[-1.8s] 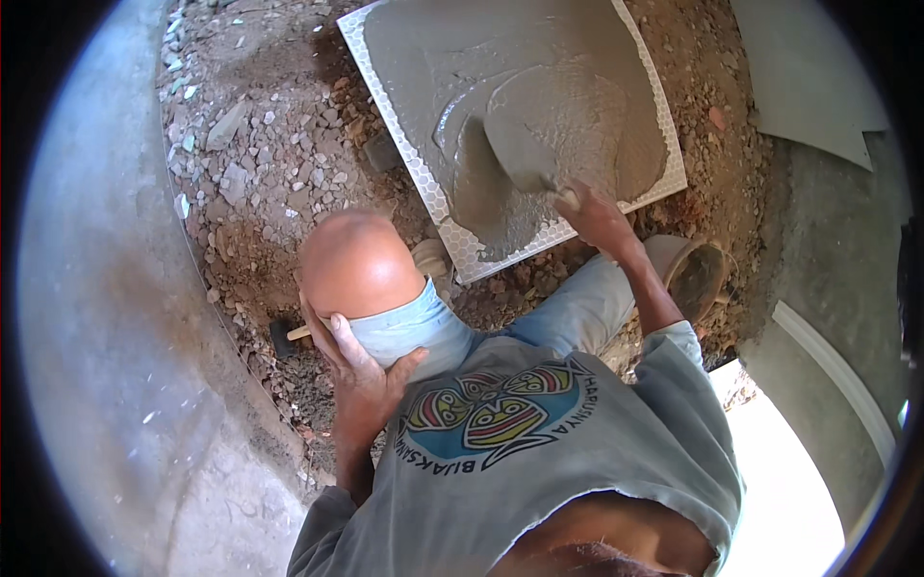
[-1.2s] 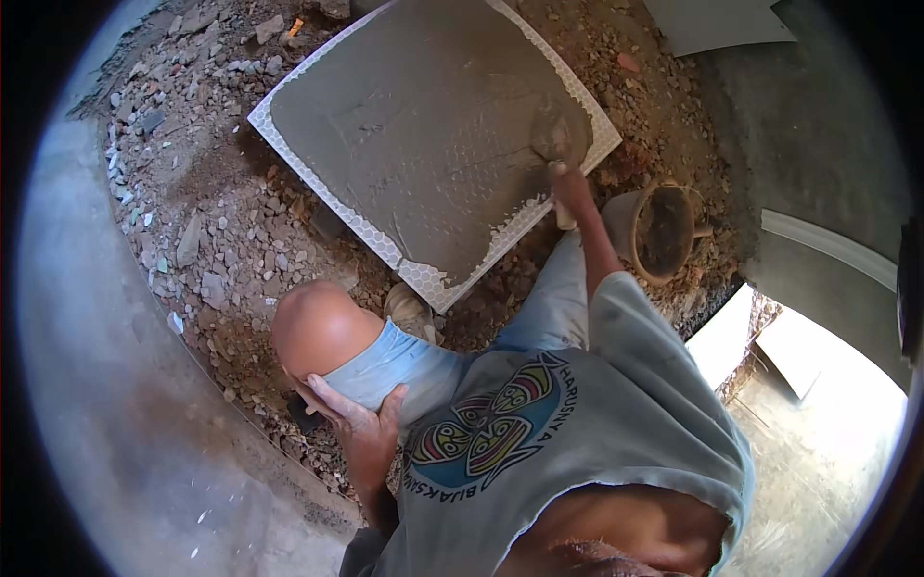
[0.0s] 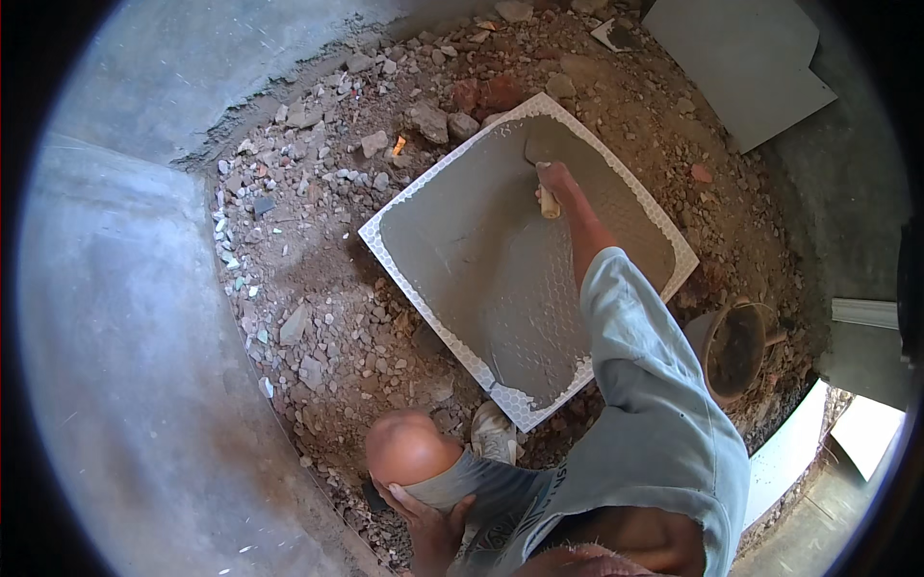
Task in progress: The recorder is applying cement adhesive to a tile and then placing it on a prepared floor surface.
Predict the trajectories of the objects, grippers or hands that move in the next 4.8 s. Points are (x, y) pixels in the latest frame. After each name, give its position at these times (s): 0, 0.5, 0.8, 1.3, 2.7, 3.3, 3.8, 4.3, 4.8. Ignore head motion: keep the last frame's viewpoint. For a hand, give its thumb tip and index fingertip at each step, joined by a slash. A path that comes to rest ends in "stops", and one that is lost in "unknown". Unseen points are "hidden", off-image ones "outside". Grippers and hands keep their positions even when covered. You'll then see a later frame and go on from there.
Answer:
large square white tile: (523, 260) (523, 260) (523, 260) (523, 260) (464, 140) (417, 85) (435, 90) (406, 84) (324, 39)
wooden-handled cement trowel: (543, 170) (570, 316) (757, 379) (729, 380) stops
left hand: (470, 497)/(387, 481) (470, 459)/(379, 419) (432, 388)/(342, 342) (436, 391)/(449, 388) (268, 323)/(283, 327) (227, 225)/(213, 224) (247, 42)/(175, 66) (206, 214)/(173, 210) (200, 246)/(242, 229)
right hand: (537, 160)/(538, 174) (594, 344)/(598, 340) (749, 427)/(764, 405) (687, 262)/(689, 251) (705, 2)/(697, 15) outside outside outside outside

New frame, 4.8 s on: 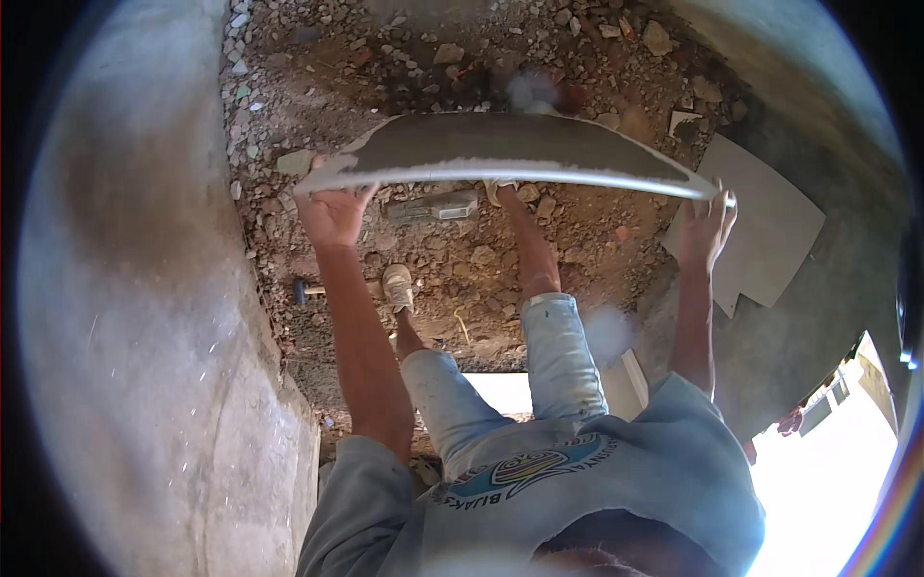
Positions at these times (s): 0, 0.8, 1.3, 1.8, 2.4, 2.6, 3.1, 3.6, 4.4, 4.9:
large square white tile: (513, 150) (517, 179) (479, 73) (366, 235) (374, 381) (377, 396) (378, 449) (380, 435) (366, 375) (372, 366)
left hand: (300, 172)/(333, 149) (386, 240)/(398, 206) (298, 143)/(318, 138) (294, 366)/(305, 353) (423, 434)/(432, 428) (445, 440)/(447, 434) (465, 472)/(464, 467) (462, 456)/(460, 451) (418, 395)/(417, 394) (424, 380)/(423, 378)
right hand: (724, 198)/(728, 186) (698, 183)/(680, 166) (682, 144)/(672, 137) (613, 109)/(609, 116) (294, 298)/(295, 266) (270, 345)/(263, 320) (285, 431)/(280, 421) (300, 430)/(295, 422) (300, 378)/(296, 371) (312, 368)/(310, 363)

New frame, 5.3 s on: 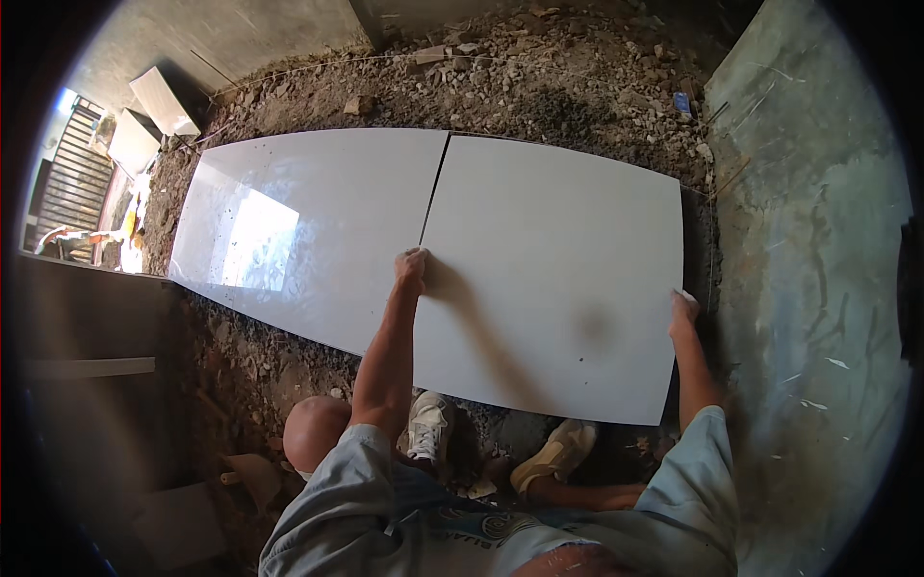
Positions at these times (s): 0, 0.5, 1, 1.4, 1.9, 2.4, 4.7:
left hand: (426, 249)/(431, 248) (426, 242)/(426, 239) (423, 241)/(424, 240) (428, 245)/(428, 238) (399, 294)/(401, 292) (431, 364)/(434, 368) (459, 372)/(410, 323)
right hand: (674, 289)/(674, 289) (669, 286)/(668, 283) (664, 290)/(666, 287) (669, 291)/(674, 287) (674, 287)/(678, 283) (672, 287)/(675, 286) (590, 538)/(598, 538)

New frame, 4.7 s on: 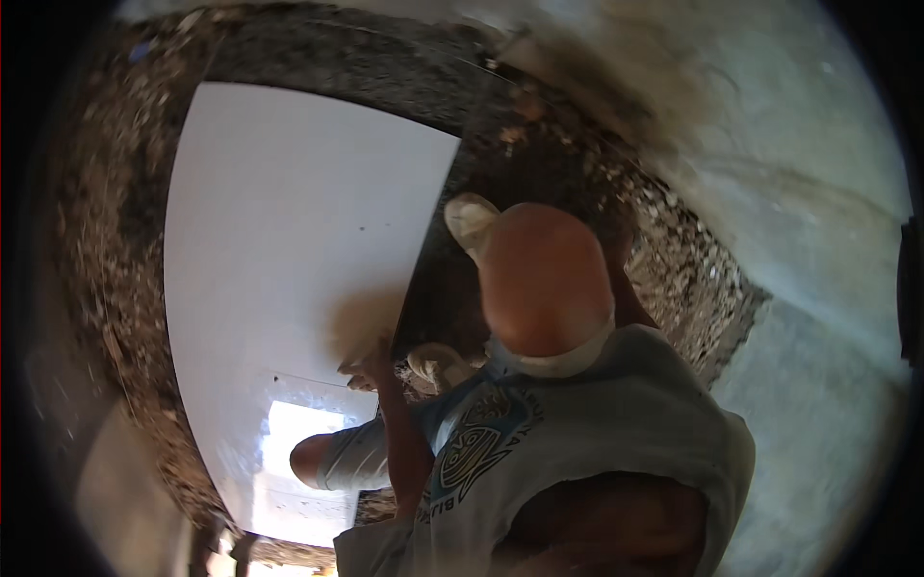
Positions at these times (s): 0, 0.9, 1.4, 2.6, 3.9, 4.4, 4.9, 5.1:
large square white tile: (296, 231) (296, 231) (275, 247) (270, 251) (275, 226) stops
black rubber mallet: hidden hidden hidden hidden hidden (606, 259) (428, 168) (257, 111)
left hand: (384, 328)/(340, 370) (306, 292)/(269, 304) (354, 318)/(318, 349) (374, 311)/(345, 351) (366, 259)/(306, 246) (384, 265)/(346, 223) (316, 257)/(264, 262) (320, 267)/(269, 267)
right hand: (602, 217)/(606, 203) (401, 119)/(398, 101) (201, 117)/(176, 110) (190, 215)/(162, 197) (525, 172)/(534, 149) (590, 283)/(609, 288) (532, 226)/(536, 208) (317, 131)/(300, 107)

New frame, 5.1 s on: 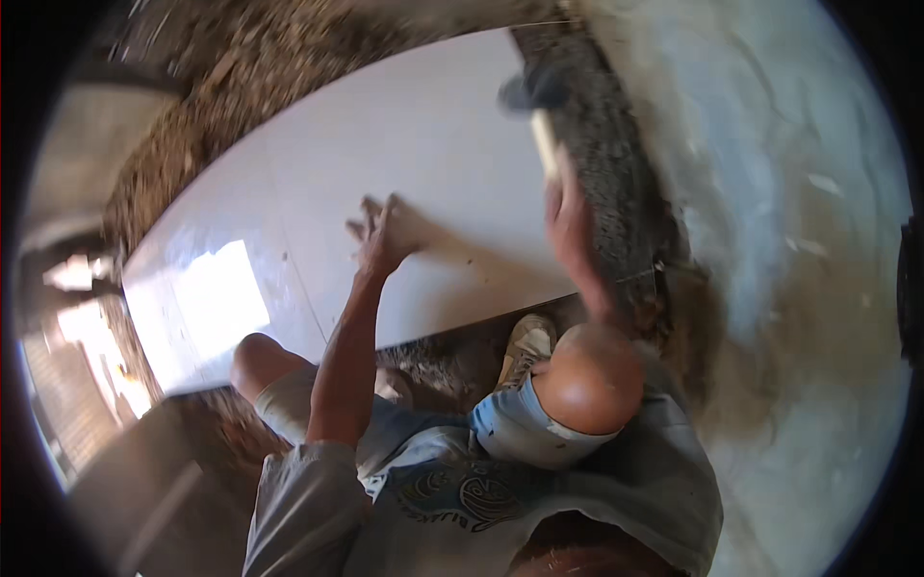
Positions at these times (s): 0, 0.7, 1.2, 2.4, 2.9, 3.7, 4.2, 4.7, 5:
black rubber mallet: (540, 115) (530, 122) (542, 129) (426, 159) (445, 214) (447, 242) (483, 253) (594, 209) (646, 204)
left hand: (421, 245)/(394, 197) (451, 308)/(431, 290) (434, 226)/(393, 204) (357, 343)/(367, 337) (363, 345)/(368, 339) (346, 362)/(351, 349) (354, 335)/(359, 334) (355, 341)/(361, 336) (352, 345)/(359, 336)
right hand: (551, 183)/(563, 154) (548, 166)/(552, 139) (557, 165)/(559, 135) (458, 201)/(451, 168) (481, 246)/(470, 217) (483, 270)/(466, 242) (513, 294)/(504, 268) (607, 245)/(614, 222) (589, 211)/(593, 192)

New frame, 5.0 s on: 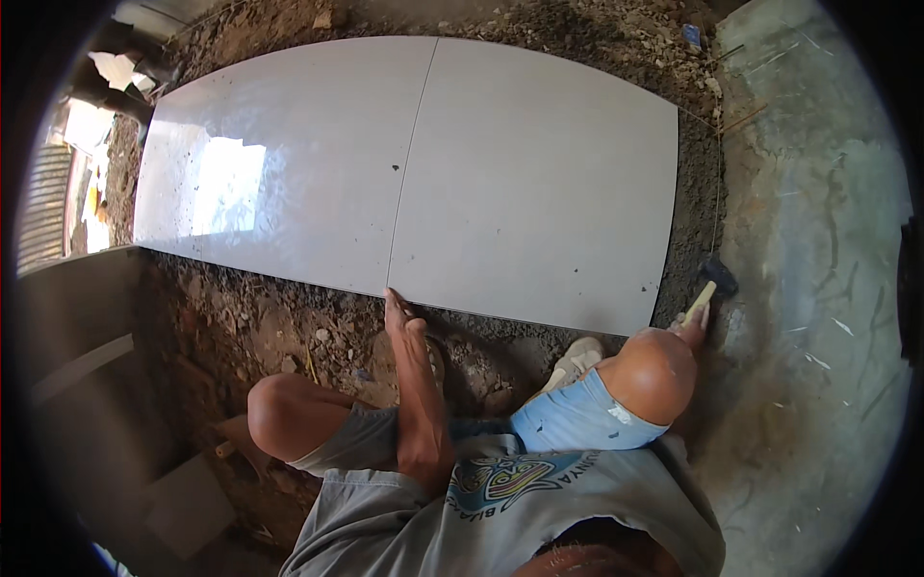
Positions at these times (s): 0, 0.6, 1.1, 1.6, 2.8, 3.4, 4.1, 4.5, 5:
black rubber mallet: (710, 288) (679, 284) (571, 254) (574, 254) (510, 270) (556, 269) (558, 329) (584, 260) (555, 250)
left hand: (380, 288)/(392, 283) (383, 288)/(396, 284) (353, 277)/(363, 280) (382, 269)/(394, 265) (376, 287)/(385, 282) (419, 274)/(423, 276) (502, 273)/(485, 218) (480, 272)/(477, 212) (447, 231)/(394, 187)
right hand: (669, 273)/(674, 261) (680, 305)/(677, 295) (686, 310)/(701, 294) (589, 302)/(592, 277) (547, 304)/(537, 279) (572, 310)/(575, 283) (567, 376)/(576, 352) (594, 315)/(605, 289) (575, 294)/(580, 267)

